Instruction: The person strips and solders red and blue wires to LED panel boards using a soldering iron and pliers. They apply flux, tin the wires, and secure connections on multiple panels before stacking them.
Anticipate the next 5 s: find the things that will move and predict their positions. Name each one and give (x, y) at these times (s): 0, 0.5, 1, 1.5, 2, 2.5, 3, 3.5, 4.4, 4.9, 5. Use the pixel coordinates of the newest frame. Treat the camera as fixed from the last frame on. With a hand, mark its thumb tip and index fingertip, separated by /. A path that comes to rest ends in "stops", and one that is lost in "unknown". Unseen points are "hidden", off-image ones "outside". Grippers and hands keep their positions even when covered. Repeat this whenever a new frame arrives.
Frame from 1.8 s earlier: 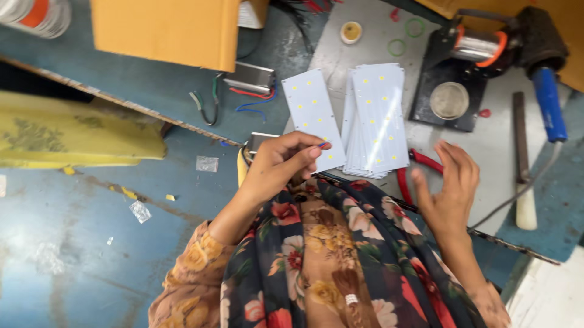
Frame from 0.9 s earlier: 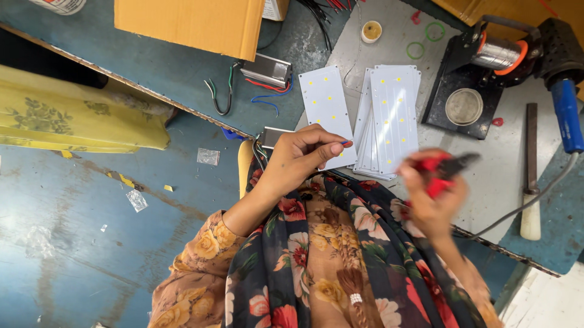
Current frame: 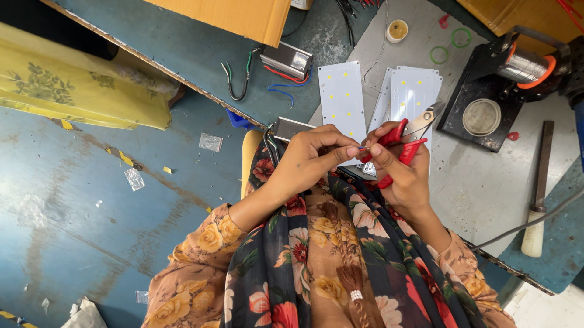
red-handled cutting pliers: (405, 137) (402, 137) (383, 174) (383, 175) (394, 183) (446, 179) (468, 192) stops
metal LED driver with red and blue wires: (292, 130) (293, 129) (291, 130) (293, 131) (292, 131) (309, 137) (290, 111) (287, 109) hidden hidden hidden
left hand: (355, 152)/(357, 151) (354, 152)/(355, 151) (357, 152)/(362, 146) (358, 156)/(363, 150) (358, 157)/(363, 153) (362, 89)/(364, 87) (368, 31)/(368, 29) (375, 25)/(376, 23) (369, 14)/outside stops
right hand: (375, 148)/(380, 133) (376, 150)/(377, 136) (372, 186)/(373, 166) (371, 187)/(369, 171) (388, 181)/(388, 173) (428, 179)/(463, 168) (372, 134)/(383, 117) (378, 148)/(388, 132) stops

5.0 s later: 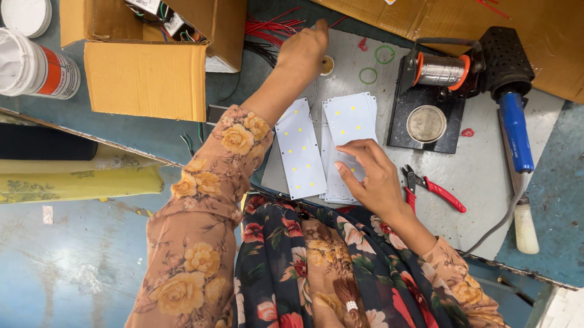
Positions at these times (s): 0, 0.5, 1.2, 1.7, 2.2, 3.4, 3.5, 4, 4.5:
metal LED driver with red and blue wires: hidden (267, 148) (278, 138) (271, 129) (248, 130) (243, 116) stops
white LED panel board: (300, 149) (300, 149) (300, 149) (300, 149) (300, 149) (307, 143) (312, 144) (314, 150) (314, 150)
left hand: (309, 55)/(316, 30) (313, 67)/(305, 62) (291, 112)/(291, 109) (261, 120)/(264, 113) (272, 154)/(272, 133) (259, 122)/(262, 119) (265, 128)/(268, 125) (276, 135)/(283, 127) (269, 133)/(276, 123)
right hand: (338, 166)/(340, 148) (334, 167)/(335, 152) (297, 132)/(298, 123) (269, 191)/(266, 158) (277, 206)/(268, 187) (303, 199)/(299, 166) (304, 201)/(302, 166) (303, 167)/(301, 155) (466, 122)/(483, 116)

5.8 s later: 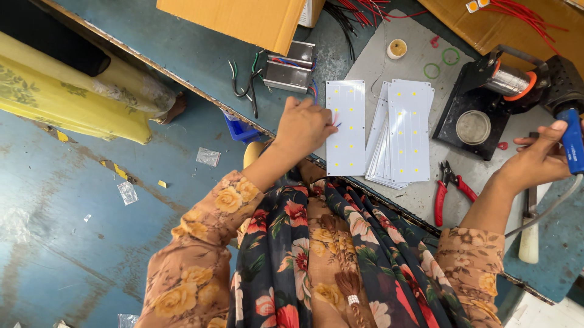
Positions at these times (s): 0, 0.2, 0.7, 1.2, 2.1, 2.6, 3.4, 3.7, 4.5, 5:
blue-handled soldering iron: (571, 132) (572, 132) (574, 132) (580, 136) (476, 121) (388, 104) (416, 106) (408, 102) (420, 100) (435, 91)
metal LED driver with red and blue wires: (287, 77) (286, 76) (286, 76) (286, 72) (279, 67) hidden hidden hidden (278, 73) (276, 68)
left hand: (335, 130)/(324, 125) (323, 124)/(317, 118) (326, 141)/(322, 130) (322, 101)/(320, 97) stops
right hand: (558, 124)/(570, 120) (559, 125)/(567, 125) (561, 126)/(566, 125) (575, 126)/(555, 128) (518, 137)/(519, 122) (420, 121)/(432, 113) (459, 128)/(452, 115) (452, 124)/(447, 112) (449, 110)/(456, 101) (451, 109)/(455, 101)

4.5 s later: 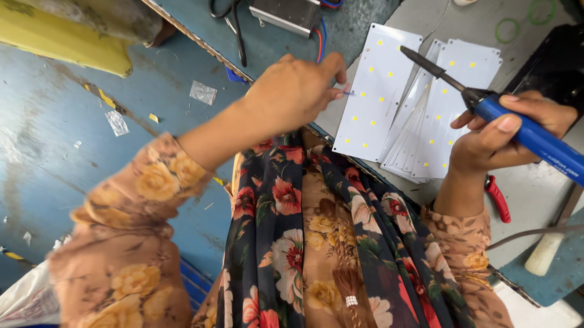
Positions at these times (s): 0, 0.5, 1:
blue-handled soldering iron: (497, 111) (509, 111) (508, 106)
metal LED driver with red and blue wires: (285, 13) (282, 1) outside
left hand: (341, 95)/(333, 81) (333, 70)/(335, 63) (298, 62)/(306, 49)

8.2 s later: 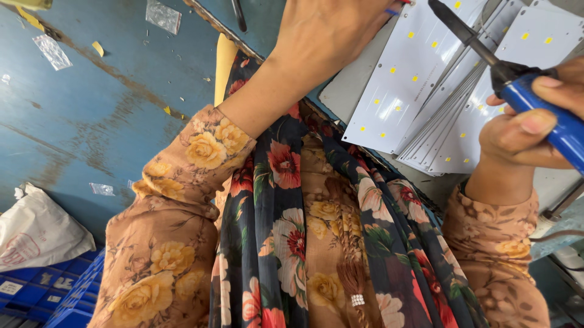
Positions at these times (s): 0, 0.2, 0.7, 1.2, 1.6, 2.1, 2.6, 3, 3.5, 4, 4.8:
blue-handled soldering iron: (525, 96) (535, 101) (533, 104) (528, 104) (516, 96) (509, 90) (507, 90) (508, 89) (504, 89) (507, 90) (485, 95)
left hand: (384, 15)/outside (375, 36)/(385, 3) (366, 56)/(367, 36) (364, 17)/(364, 14) (361, 6)/outside (365, 7)/outside (365, 5)/outside (363, 4)/outside (360, 4)/outside (363, 2)/outside (358, 3)/outside
right hand: (542, 112)/(553, 74) (556, 121)/(563, 88) (552, 122)/(549, 95) (547, 122)/(554, 89) (531, 109)/(532, 80) (526, 100)/(532, 65) (524, 102)/(529, 66) (525, 101)/(532, 64) (510, 104)/(519, 74) (518, 103)/(524, 71) (475, 106)/(501, 79)

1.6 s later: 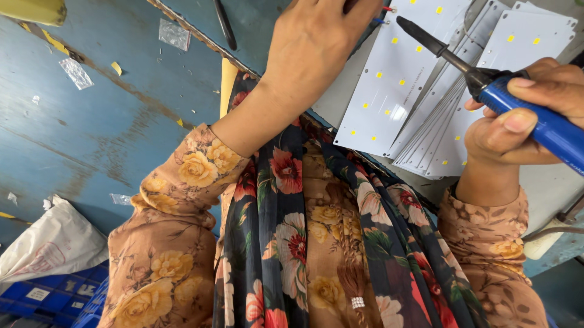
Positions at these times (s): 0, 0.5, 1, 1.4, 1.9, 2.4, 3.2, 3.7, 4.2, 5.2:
blue-handled soldering iron: (504, 97) (496, 92) (494, 92) (494, 91) (491, 91) (494, 92) (474, 98) (474, 98) (486, 94) (564, 121)
left hand: (347, 19)/outside (352, 19)/outside (351, 17)/outside (349, 17)/outside (346, 17)/outside (349, 15)/outside (344, 16)/outside (357, 19)/outside (359, 15)/outside (366, 27)/(367, 1)
right hand: (517, 109)/(519, 81) (512, 101)/(518, 66) (510, 103)/(515, 67) (510, 102)/(517, 66) (498, 106)/(506, 76) (504, 105)/(511, 72) (464, 109)/(488, 81) (469, 108)/(492, 83) (483, 105)/(501, 78) outside/(571, 121)

